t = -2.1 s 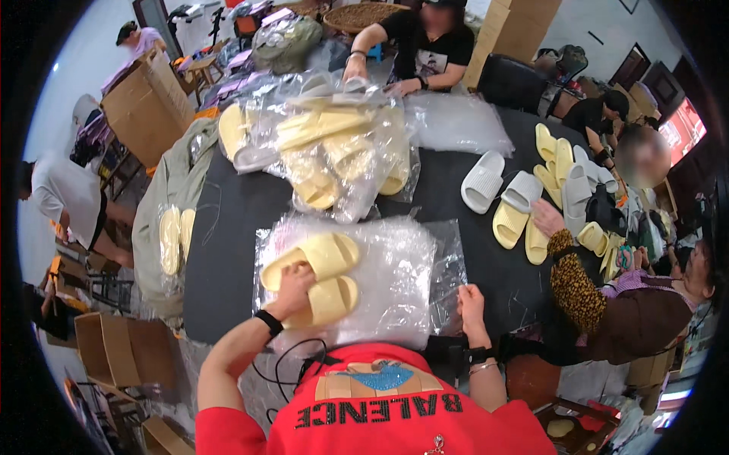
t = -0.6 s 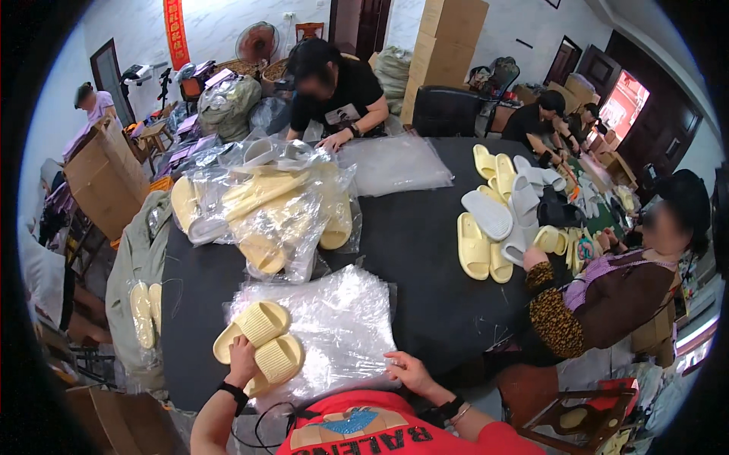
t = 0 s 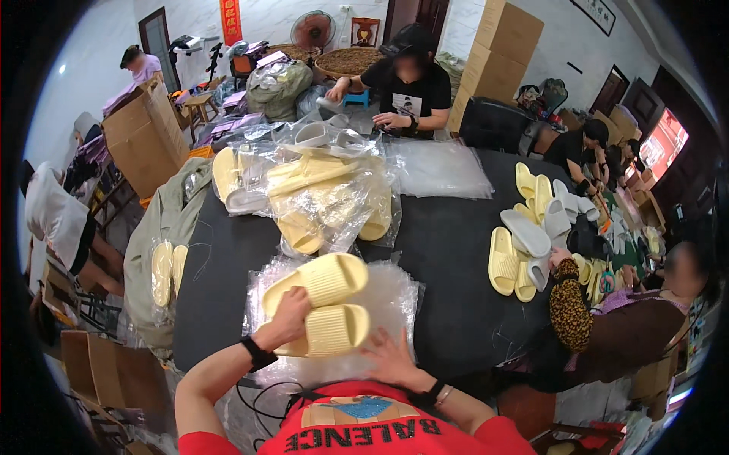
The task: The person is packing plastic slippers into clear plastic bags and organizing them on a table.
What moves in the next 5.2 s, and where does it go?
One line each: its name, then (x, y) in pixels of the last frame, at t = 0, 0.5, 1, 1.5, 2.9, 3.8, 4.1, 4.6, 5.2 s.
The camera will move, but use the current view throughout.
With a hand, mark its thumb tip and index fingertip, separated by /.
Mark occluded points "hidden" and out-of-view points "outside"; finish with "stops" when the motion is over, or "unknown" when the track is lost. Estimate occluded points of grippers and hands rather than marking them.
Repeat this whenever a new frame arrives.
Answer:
pair of yellow slippers: (318, 305) (330, 302) (321, 335) (287, 310) (470, 263) stops
clear plastic bag: (338, 318) (338, 318) (338, 318) (338, 318) (338, 318) (347, 309) (352, 306) (332, 319) hidden
left hand: (317, 317)/(320, 301) (322, 310)/(329, 298) (309, 336)/(314, 329) (279, 324)/(286, 314) (301, 243)/(291, 211) (322, 362)/(332, 352) (305, 346)/(315, 342) (250, 319)/(259, 304) (358, 274)/(364, 257)
right hand: (370, 368)/(368, 345) (365, 374)/(362, 345) (360, 374)/(362, 342) (363, 355)/(367, 319) (396, 327)/(402, 305) (462, 287)/(437, 278) (444, 295)/(443, 290) (406, 331)/(408, 322) (381, 348)/(384, 333)

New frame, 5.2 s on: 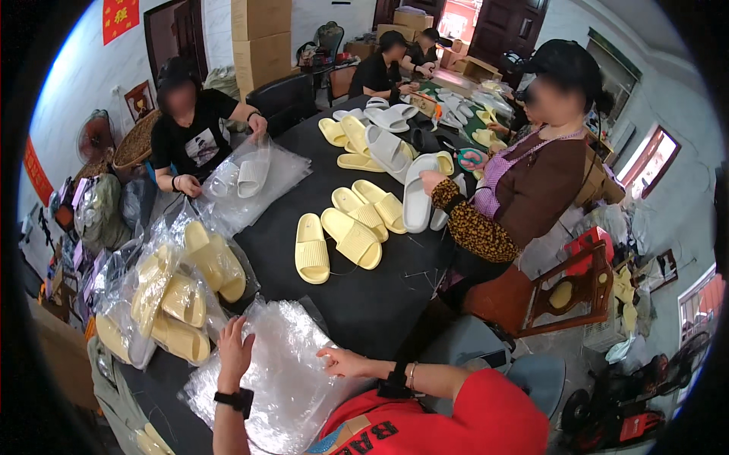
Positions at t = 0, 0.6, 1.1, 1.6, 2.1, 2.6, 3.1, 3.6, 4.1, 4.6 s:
left hand: (250, 338)/(242, 320) (253, 310)/(251, 311) (248, 303)/(242, 288) (260, 320)/(255, 315) (244, 310)/(242, 309) (288, 359)/(274, 334) (330, 426)/(302, 403) (329, 440)/(304, 412) (326, 437)/(303, 412) (268, 381)/(250, 366)
right hand: (327, 372)/(318, 358) (335, 385)/(321, 366) (356, 381)/(346, 368) (346, 378)/(328, 367) (343, 348)/(343, 342) (362, 371)/(356, 357) (363, 367)/(344, 338) (357, 396)/(324, 376) (354, 395)/(324, 376) (307, 369)/(289, 359)

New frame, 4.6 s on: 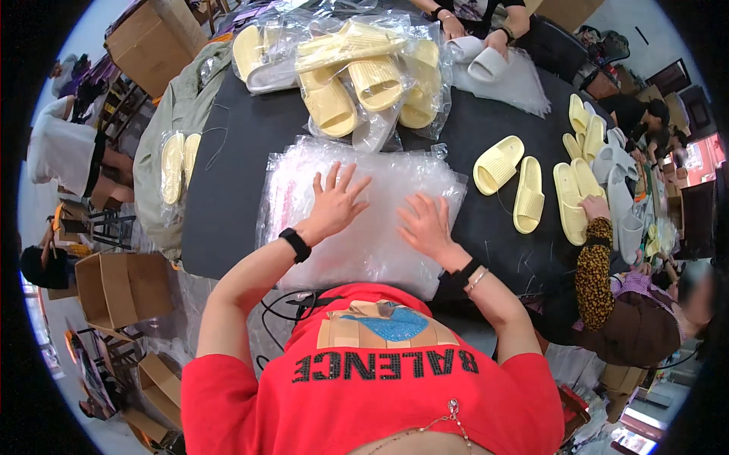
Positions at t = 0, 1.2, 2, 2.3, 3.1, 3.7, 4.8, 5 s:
pair of yellow slippers: (349, 44) (349, 44) (361, 82) (377, 195) (366, 218) (367, 217) (365, 218) (291, 205)
clear plastic bag: (351, 44) (351, 44) (361, 81) (378, 196) (364, 216) (366, 217) (372, 221) (362, 222)
left hand: (363, 206)/(366, 181) (313, 80)/(310, 50) (309, 97)/(299, 71) (336, 224)/(343, 204) (306, 185)/(301, 177) (297, 178)/(308, 172) (359, 222)/(364, 213) (280, 210)/(283, 205)
right hand: (401, 233)/(399, 211) (392, 218)/(395, 191) (397, 207)/(399, 186) (451, 191)/(432, 181) (443, 209)/(439, 211) (448, 206)/(444, 207) (434, 251)/(439, 242) (440, 254)/(443, 249)

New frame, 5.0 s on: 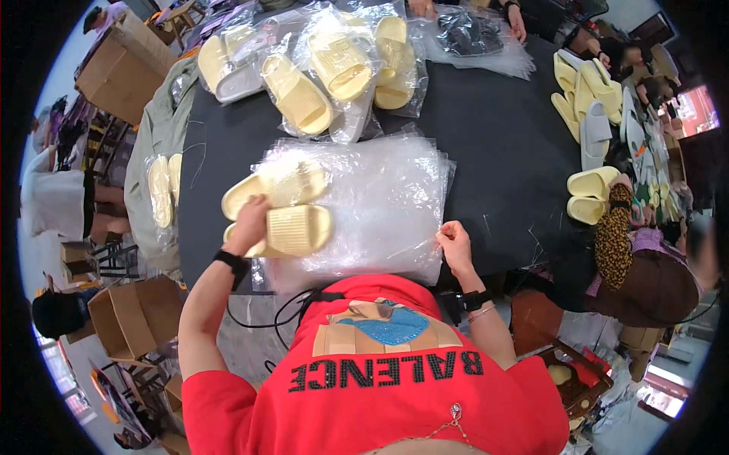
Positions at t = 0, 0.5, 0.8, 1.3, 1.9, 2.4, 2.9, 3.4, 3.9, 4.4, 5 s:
pair of yellow slippers: (279, 208) (262, 144) (385, 200) (349, 168) (373, 189) (451, 189) (522, 142) stops
left hand: (269, 215)/(272, 210) (248, 165)/(246, 150) (385, 203)/(388, 193) (347, 175)/(348, 167) (369, 201)/(376, 192) (386, 212)/(396, 186) (265, 209)/(240, 198) (292, 224)/(263, 206) (280, 215)/(252, 197) (325, 91)/(303, 61) (331, 86)/(320, 72)
right hand: (439, 234)/(441, 228) (426, 258)/(429, 242) (421, 260)/(423, 254) (422, 268)/(422, 259) (443, 233)/(456, 205) (489, 212)/(490, 198) (443, 212)/(457, 200) (419, 224)/(437, 207) (400, 252)/(420, 218) (383, 280)/(382, 244) (374, 278)/(375, 242)

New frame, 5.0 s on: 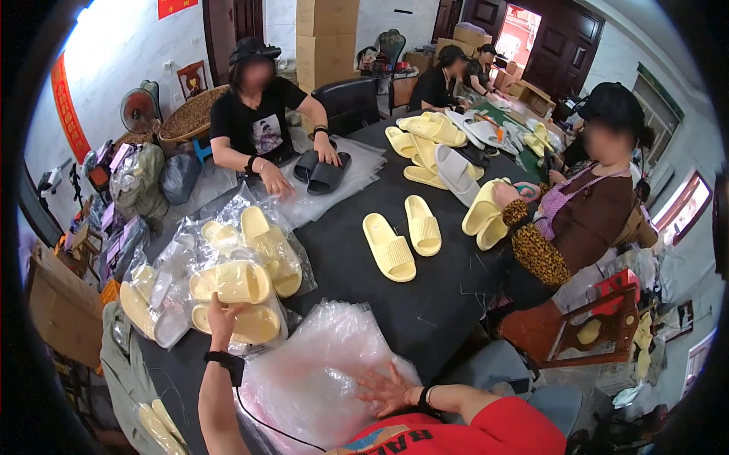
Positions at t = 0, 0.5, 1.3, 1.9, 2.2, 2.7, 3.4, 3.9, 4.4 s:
pair of yellow slippers: (235, 301) (203, 307) (311, 378) (316, 375) (311, 374) (307, 375) (306, 370) (274, 390) (220, 428)
clear plastic bag: (232, 299) (208, 309) (316, 387) (310, 403) (314, 387) (321, 386) (325, 385) (328, 403) (323, 403)
left hand: (238, 302)/(223, 294) (183, 332)/(180, 327) (259, 401)/(254, 394) (257, 429)/(248, 417) (280, 422)/(272, 404) (299, 433)/(300, 420) (310, 388)/(307, 376) (279, 407)/(273, 396) (213, 439)/(212, 435)
right hand: (376, 417)/(355, 395) (373, 417)/(354, 394) (377, 411)/(360, 385) (398, 377)/(398, 374) (380, 361)/(377, 359) (374, 374)/(369, 370) (374, 375)/(370, 374) (382, 370)/(382, 371) (391, 374)/(390, 376)

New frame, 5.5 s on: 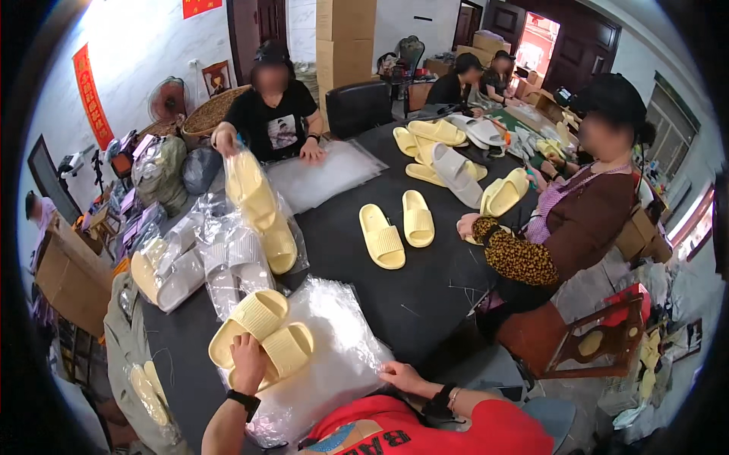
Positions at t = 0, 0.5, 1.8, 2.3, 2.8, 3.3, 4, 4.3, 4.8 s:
pair of yellow slippers: (262, 340) (285, 379) (341, 291) (390, 194) stops
left hand: (263, 347)/(259, 340) (281, 388)/(277, 378) (291, 344)/(289, 334) (269, 384)/(263, 375) (250, 393)/(234, 390) (258, 395)/(235, 390) (230, 302)/(215, 282) (242, 284)/(224, 278) (243, 279)/(235, 281)
right hand: (380, 376)/(382, 370) (352, 394)/(338, 361) (380, 303)/(377, 287) (365, 288)/(366, 277) (369, 324)/(372, 311) (339, 342)/(330, 319) (339, 391)/(319, 372) (334, 392)/(315, 370) (341, 393)/(323, 375)

